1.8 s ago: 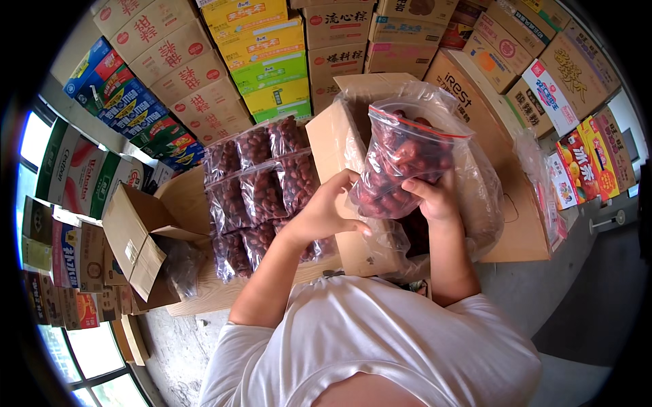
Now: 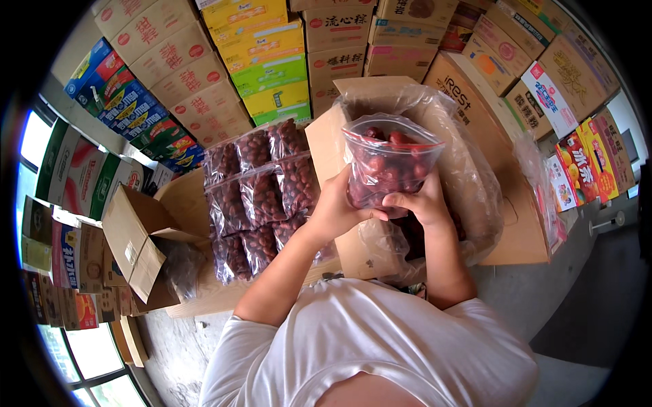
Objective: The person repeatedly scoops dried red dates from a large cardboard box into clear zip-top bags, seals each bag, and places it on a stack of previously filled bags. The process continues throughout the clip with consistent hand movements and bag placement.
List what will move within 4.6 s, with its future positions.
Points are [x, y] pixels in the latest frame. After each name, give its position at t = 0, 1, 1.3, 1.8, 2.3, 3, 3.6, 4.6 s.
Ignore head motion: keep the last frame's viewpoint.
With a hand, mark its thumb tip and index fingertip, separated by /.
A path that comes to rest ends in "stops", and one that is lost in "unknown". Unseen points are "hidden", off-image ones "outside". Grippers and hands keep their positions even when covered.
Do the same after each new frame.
clear zip-top bag full of red dates: [388, 166] [379, 181] [381, 179] [382, 189] [387, 190] [383, 189] [389, 191] [394, 191]
left hand: [386, 218]/[372, 164] [385, 208]/[369, 163] [389, 204]/[373, 154] [388, 194]/[372, 146] [352, 173]/[350, 166] [376, 196]/[373, 171] [383, 184]/[381, 178] [383, 182]/[384, 178]
right hand: [383, 202]/[400, 139] [375, 206]/[383, 164] [385, 196]/[393, 155] [420, 178]/[427, 176] [429, 175]/[434, 174] [421, 179]/[424, 178] [425, 183]/[430, 176] [416, 179]/[427, 175]

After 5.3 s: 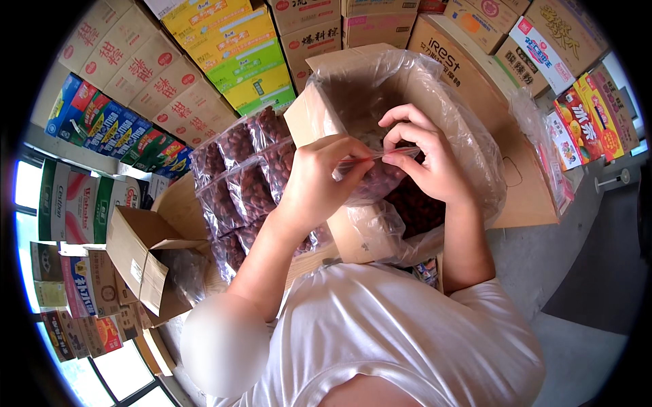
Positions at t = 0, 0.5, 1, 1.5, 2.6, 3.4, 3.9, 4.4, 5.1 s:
clear zip-top bag full of red dates: [374, 176] [366, 176] [365, 177] [365, 179] [365, 180] [355, 181] [290, 223] [284, 223] [295, 209]
left hand: [366, 165]/[364, 158] [339, 161]/[336, 149] [334, 164]/[328, 160] [344, 168]/[344, 159] [359, 164]/[357, 156] [349, 207]/[310, 136] [305, 236]/[290, 204] [280, 228]/[274, 217] [251, 245]/[250, 237]
right hand: [388, 160]/[397, 151] [381, 159]/[391, 151] [382, 161]/[391, 153] [380, 162]/[392, 155] [379, 168]/[386, 154] [394, 159]/[403, 158] [295, 195]/[292, 181] [316, 209]/[315, 200] [296, 235]/[286, 197]

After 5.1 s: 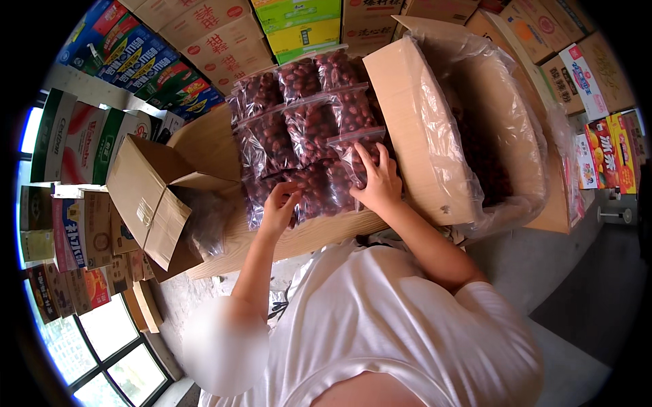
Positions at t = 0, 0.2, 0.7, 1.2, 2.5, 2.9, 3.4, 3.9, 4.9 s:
clear zip-top bag full of red dates: [363, 159] [365, 178] [367, 163] [364, 166] [364, 175] [362, 174] [362, 174] [372, 171] [372, 171]
clear zip-top bag: hidden hidden hidden hidden hidden hidden [206, 213] [284, 200] [396, 145]
left hand: [298, 193]/[295, 184] [279, 205]/[277, 196] [258, 217]/[257, 209] [247, 221]/[246, 213] [276, 185]/[273, 170] [221, 228]/[203, 224] [213, 223]/[208, 216] [265, 227]/[270, 223] [341, 132]/[342, 138]
right hand: [357, 188]/[357, 144] [365, 206]/[367, 164] [360, 179]/[364, 142] [357, 180]/[360, 143] [348, 174]/[348, 140] [350, 172]/[349, 140] [346, 170]/[352, 137] [308, 208]/[290, 184] [489, 108]/[487, 106]

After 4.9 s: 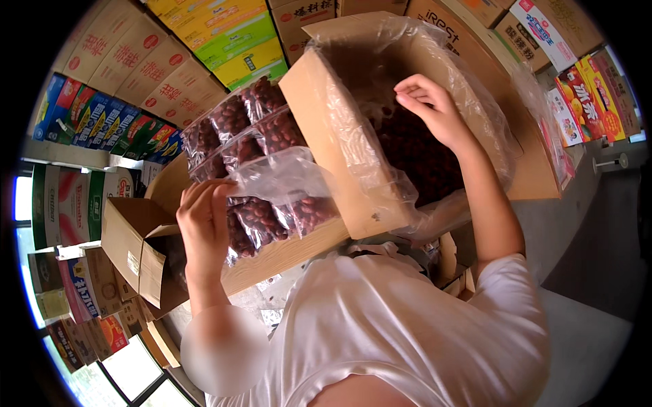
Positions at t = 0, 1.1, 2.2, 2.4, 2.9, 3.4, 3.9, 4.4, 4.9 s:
clear zip-top bag: [280, 177] [413, 100] [403, 114] [403, 113] [400, 113] [407, 116] stops
left hand: [220, 185]/[229, 187] [383, 106]/[394, 87] [384, 117]/[382, 110] [383, 117]/[382, 108] [381, 118]/[379, 109] [387, 119]/[386, 111] stops
right hand: [398, 97]/[399, 94] [350, 145]/[346, 136] [367, 166]/[361, 159] [367, 167]/[361, 161] [374, 174]/[367, 168] [388, 172]/[382, 176] [388, 183]/[382, 183] [385, 184]/[377, 184] [388, 185]/[388, 177]

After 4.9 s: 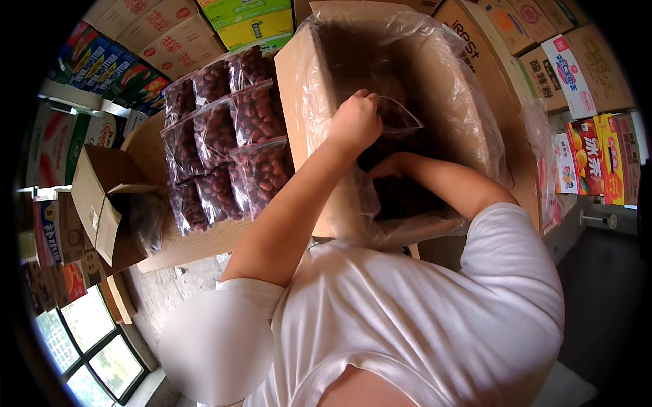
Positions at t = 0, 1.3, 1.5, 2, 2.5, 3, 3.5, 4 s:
clear zip-top bag: [397, 117] [386, 120] [385, 118] [386, 113] [383, 107] [395, 115] [382, 119] [384, 116]
left hand: [373, 115]/[376, 106] [376, 126]/[380, 101] [374, 125]/[382, 95] [373, 121]/[377, 89] [370, 114]/[376, 84] [374, 118]/[387, 87] [361, 127]/[372, 99] [365, 127]/[370, 101]
right hand: [360, 187]/[365, 177] [419, 88]/[397, 98] [407, 93]/[392, 93] [412, 91]/[386, 87] [350, 241]/[339, 224] [314, 242]/[304, 226] [390, 181]/[389, 165] [375, 145]/[382, 121]

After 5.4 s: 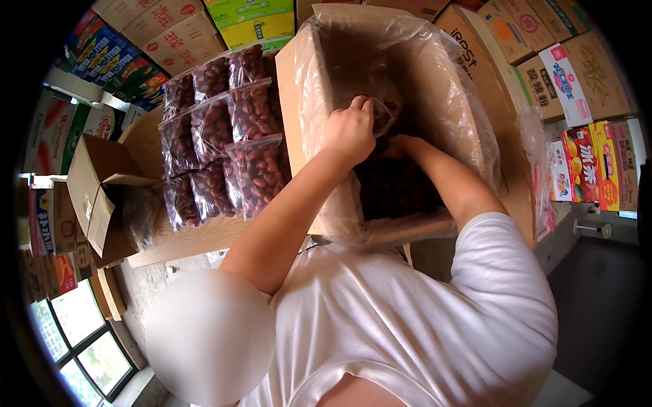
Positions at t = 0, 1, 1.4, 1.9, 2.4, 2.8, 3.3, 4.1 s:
handful of dried red dates: hidden hidden hidden hidden [407, 175] [398, 124] [384, 121] hidden
right hand: [377, 160]/[379, 148] [381, 184]/[382, 178] [383, 195]/[383, 184] [391, 193]/[391, 191] [394, 159]/[390, 173] [399, 98]/[386, 107] [394, 98]/[381, 106] [352, 167]/[363, 145]

